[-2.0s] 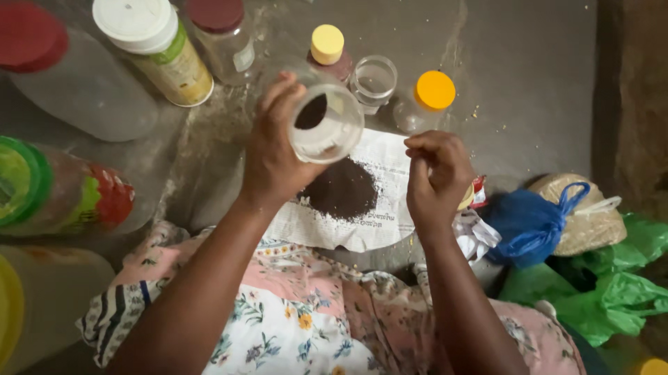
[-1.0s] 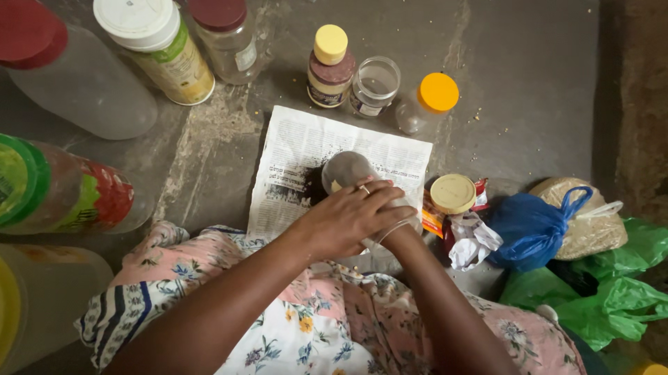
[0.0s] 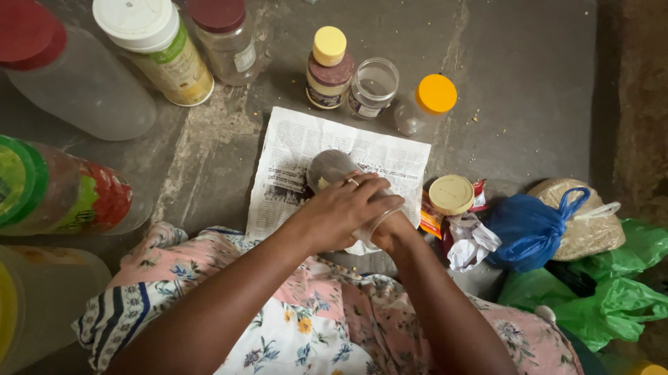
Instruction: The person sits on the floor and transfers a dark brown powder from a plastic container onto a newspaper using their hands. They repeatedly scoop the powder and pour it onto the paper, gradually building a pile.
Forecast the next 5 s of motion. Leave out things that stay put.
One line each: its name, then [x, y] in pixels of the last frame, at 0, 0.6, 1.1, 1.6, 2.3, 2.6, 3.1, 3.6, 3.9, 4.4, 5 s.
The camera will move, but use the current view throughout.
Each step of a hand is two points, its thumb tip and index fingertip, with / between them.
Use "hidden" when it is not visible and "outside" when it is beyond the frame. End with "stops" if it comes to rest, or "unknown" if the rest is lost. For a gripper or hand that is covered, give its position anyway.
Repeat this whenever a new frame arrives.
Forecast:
clear plastic container of brown powder: [350, 190] [324, 173] [308, 139] [310, 140] [315, 143] [319, 140] [322, 139] [331, 140] [293, 97] [346, 146] [359, 198]
left hand: [350, 229]/[400, 199] [336, 213]/[376, 165] [309, 174]/[314, 106] [312, 176]/[315, 106] [316, 180]/[320, 109] [321, 178]/[323, 107] [323, 178]/[322, 104] [330, 176]/[327, 101] [328, 135]/[253, 69] [343, 183]/[351, 116] [356, 249]/[413, 215]
right hand: [358, 187]/[351, 178] [357, 194]/[346, 178] [378, 187]/[361, 152] [369, 198]/[355, 189] [373, 167]/[372, 155] [374, 162]/[377, 155] [381, 172]/[381, 166] [368, 175]/[372, 155] [414, 151]/[413, 136] [406, 171]/[387, 151] [357, 221]/[354, 199]

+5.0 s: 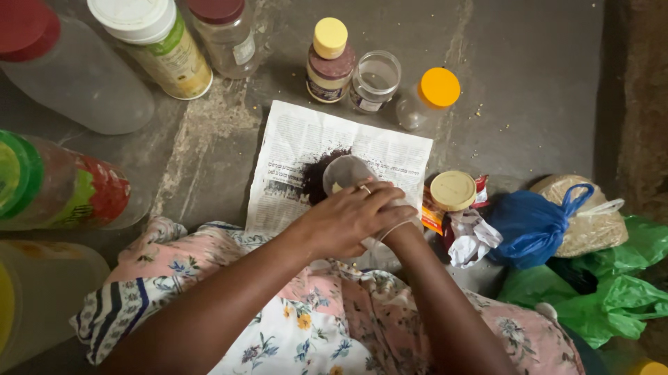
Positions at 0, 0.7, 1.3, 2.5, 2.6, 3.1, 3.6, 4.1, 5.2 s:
clear plastic container of brown powder: [360, 194] [345, 190] [326, 172] [308, 141] [308, 142] [315, 145] [340, 134] [336, 138] [337, 140]
left hand: [357, 244]/[414, 211] [347, 229]/[397, 191] [346, 212]/[376, 164] [307, 178]/[317, 108] [306, 177]/[318, 108] [314, 181]/[323, 110] [342, 176]/[335, 94] [338, 181]/[329, 100] [340, 183]/[330, 101]
right hand: [358, 218]/[355, 195] [343, 208]/[336, 191] [354, 197]/[337, 178] [364, 181]/[359, 159] [370, 173]/[362, 153] [367, 174]/[366, 163] [380, 157]/[383, 144] [377, 164]/[379, 154] [363, 172]/[380, 157]

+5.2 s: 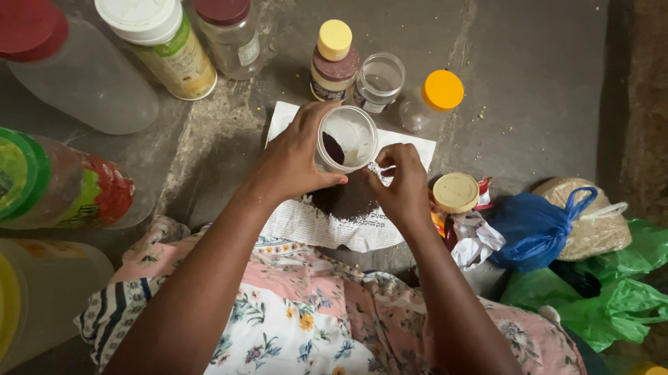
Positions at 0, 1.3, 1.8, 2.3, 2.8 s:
clear plastic container of brown powder: [341, 140] [349, 189] [326, 166] [304, 133] [309, 138]
left hand: [344, 183]/[335, 101] [354, 228]/[404, 205] [343, 204]/[382, 161] [301, 169]/[305, 99] [307, 174]/[312, 105]
right hand: [366, 172]/[383, 157] [347, 206]/[347, 189] [355, 188]/[338, 172] [375, 192]/[361, 158] [367, 174]/[366, 165]

